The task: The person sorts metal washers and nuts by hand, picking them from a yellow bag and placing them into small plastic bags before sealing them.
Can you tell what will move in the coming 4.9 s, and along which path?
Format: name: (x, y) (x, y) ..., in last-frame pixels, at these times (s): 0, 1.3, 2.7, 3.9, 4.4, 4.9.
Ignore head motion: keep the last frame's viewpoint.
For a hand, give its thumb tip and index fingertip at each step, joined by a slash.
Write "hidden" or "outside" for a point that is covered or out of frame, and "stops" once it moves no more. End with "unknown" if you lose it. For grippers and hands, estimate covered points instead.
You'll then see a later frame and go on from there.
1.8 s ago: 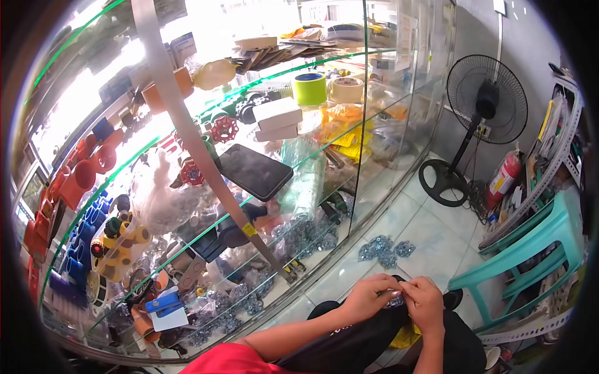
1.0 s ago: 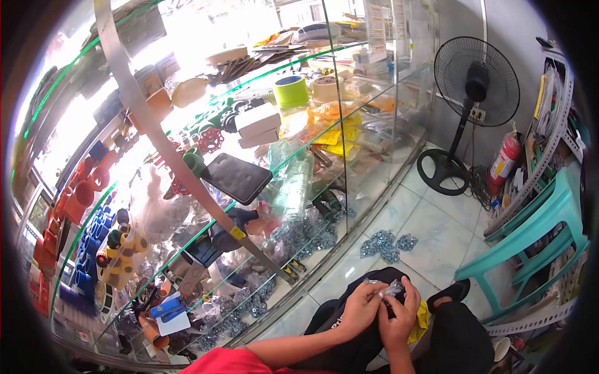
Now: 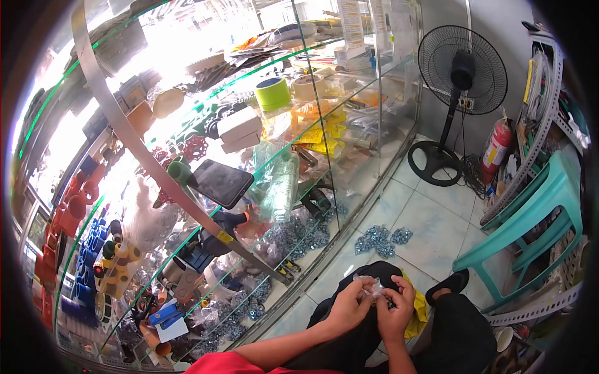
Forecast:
small clear bag filled with nuts: (371, 287) (372, 292) (380, 244) (366, 244) stops
left hand: (373, 293)/(372, 290) (380, 296)/(383, 294) (406, 218)/(399, 221) (294, 225)/(288, 226) (281, 220)/(277, 210) (282, 226)/(280, 217)
right hand: (381, 298)/(384, 294) (389, 295)/(391, 290) (466, 298)/(470, 292) (438, 325)/(444, 314) (439, 323)/(445, 314) (433, 324)/(439, 314)

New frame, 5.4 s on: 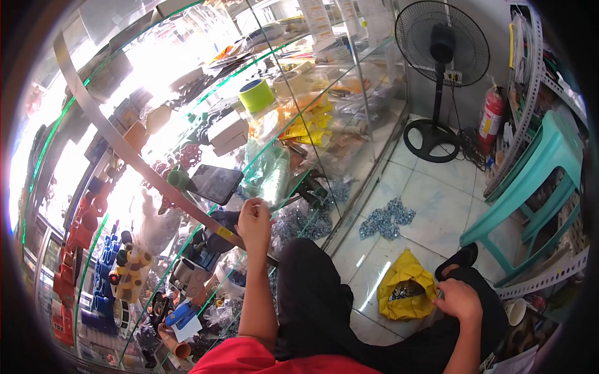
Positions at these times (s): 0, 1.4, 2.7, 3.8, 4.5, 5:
small clear plastic bag: (263, 199) (417, 254) (389, 266) (402, 261) stops
left hand: (262, 205)/(262, 204) (406, 252)/(405, 249) (405, 243)/(404, 246) (408, 255)/(404, 250) (405, 255)/(407, 247) (405, 251)/(402, 252)
right hand: (436, 302)/(441, 290) (433, 250)/(428, 253) (409, 259)/(412, 258) (413, 254)/(413, 251) (409, 261)/(411, 260) (410, 258)/(413, 261)

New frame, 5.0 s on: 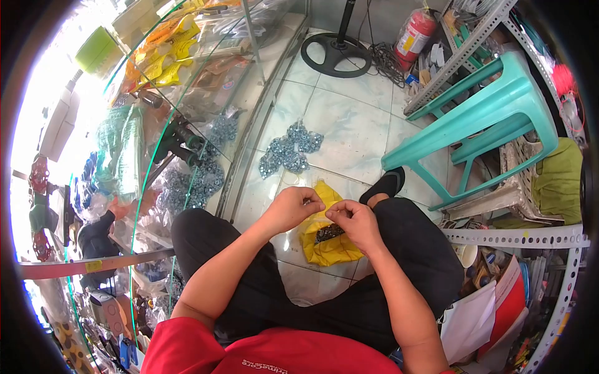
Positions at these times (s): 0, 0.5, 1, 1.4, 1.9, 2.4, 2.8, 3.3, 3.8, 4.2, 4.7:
small clear plastic bag: (319, 218) (319, 218) (323, 221) (327, 214) (330, 208) (330, 205) (328, 205) (336, 206) (324, 201) (321, 212) (333, 217)
left hand: (321, 207)/(317, 207) (324, 201)/(316, 208) (331, 210)/(324, 208) (329, 203)/(326, 206) (321, 198)/(316, 200) (325, 200)/(326, 198) (323, 194)/(323, 194) (321, 215)/(326, 215) (307, 199)/(317, 187) (320, 209)/(328, 197) (333, 240)/(345, 224)
right hand: (330, 214)/(334, 216) (332, 210)/(334, 217) (332, 211)/(335, 215) (332, 213)/(333, 213) (343, 207)/(341, 205) (342, 212)/(339, 192) (332, 225)/(338, 195) (339, 209)/(351, 188) (335, 214)/(331, 201) (330, 215)/(323, 210) (329, 224)/(324, 202)

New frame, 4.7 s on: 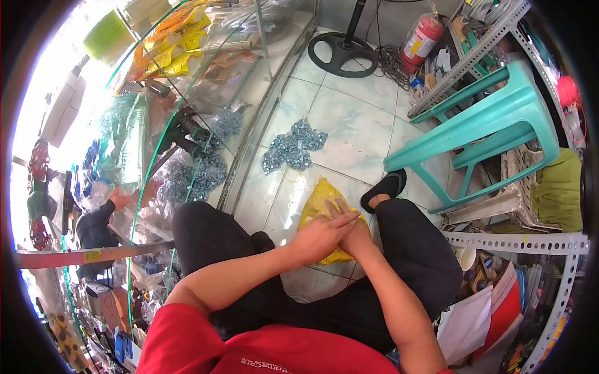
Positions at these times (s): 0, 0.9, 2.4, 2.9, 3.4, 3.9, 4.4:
small clear plastic bag: (337, 215) (341, 197) (331, 198) (299, 190) (294, 197) (289, 199) (297, 198)
left hand: (336, 238)/(349, 222) (331, 192)/(333, 184) (309, 194)/(325, 182) (279, 181)/(291, 174) (279, 188)/(283, 187) (275, 186)/(278, 187) (281, 193)/(285, 191)
right hand: (332, 222)/(328, 200) (352, 197)/(357, 188) (346, 201)/(345, 196) (319, 237)/(325, 224) (311, 225)/(316, 214) (315, 214)/(322, 200) (312, 224)/(318, 214)

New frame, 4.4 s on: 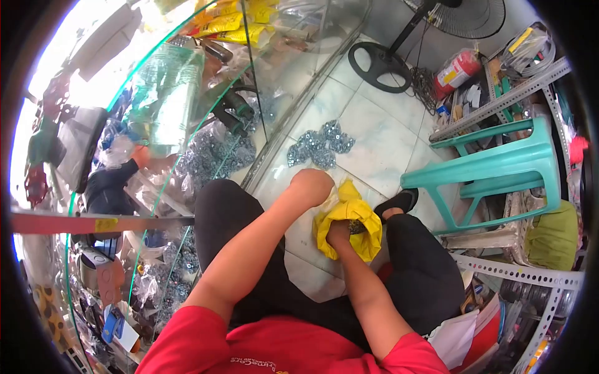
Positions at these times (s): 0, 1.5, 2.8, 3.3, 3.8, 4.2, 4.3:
small clear plastic bag: (330, 197) (331, 215) (325, 217) (311, 209) stops
handful of metal nuts: hidden (346, 233) (329, 217) hidden hidden hidden hidden
left hand: (316, 189)/(319, 188) (320, 206)/(321, 205) (314, 214)/(330, 205) (307, 204)/(319, 198) (312, 210)/(310, 206) (334, 243)/(332, 241) (337, 235)/(336, 236)
right hand: (327, 224)/(334, 215) (351, 228)/(340, 223) (332, 212)/(324, 208) (332, 232)/(336, 217) (323, 223)/(328, 214) (341, 222)/(338, 220) (342, 226)/(339, 222)

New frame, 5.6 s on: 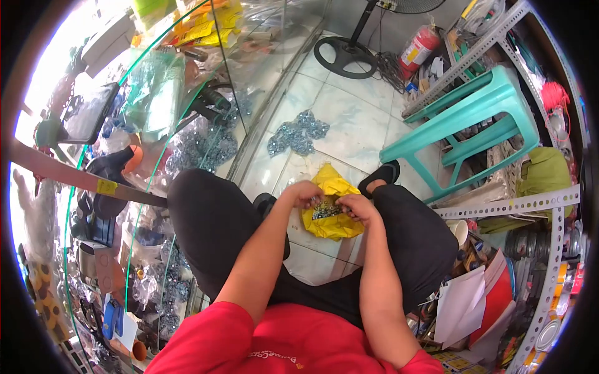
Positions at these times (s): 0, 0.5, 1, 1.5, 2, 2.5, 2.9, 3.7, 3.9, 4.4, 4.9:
handful of metal nuts: (316, 200) (337, 209) (338, 204) (328, 196) (321, 191) (287, 191) hidden hidden hidden hidden hidden
left hand: (322, 196)/(321, 200) (290, 187)/(290, 185) (308, 165)/(312, 178) (332, 182)/(342, 189) (324, 180)/(331, 186) (277, 194)/(277, 194) (289, 182)/(291, 180) (322, 210)/(319, 219) (319, 199)/(322, 205) (324, 197)/(328, 204) (325, 196)/(330, 205)
right hand: (341, 200)/(338, 204) (336, 201)/(334, 207) (337, 193)/(333, 199) (341, 182)/(335, 182) (348, 185)/(343, 184) (323, 214)/(323, 218) (318, 206)/(322, 199) (318, 203)/(319, 200) (323, 201)/(318, 202) (322, 206)/(318, 201) (321, 202)/(324, 208)

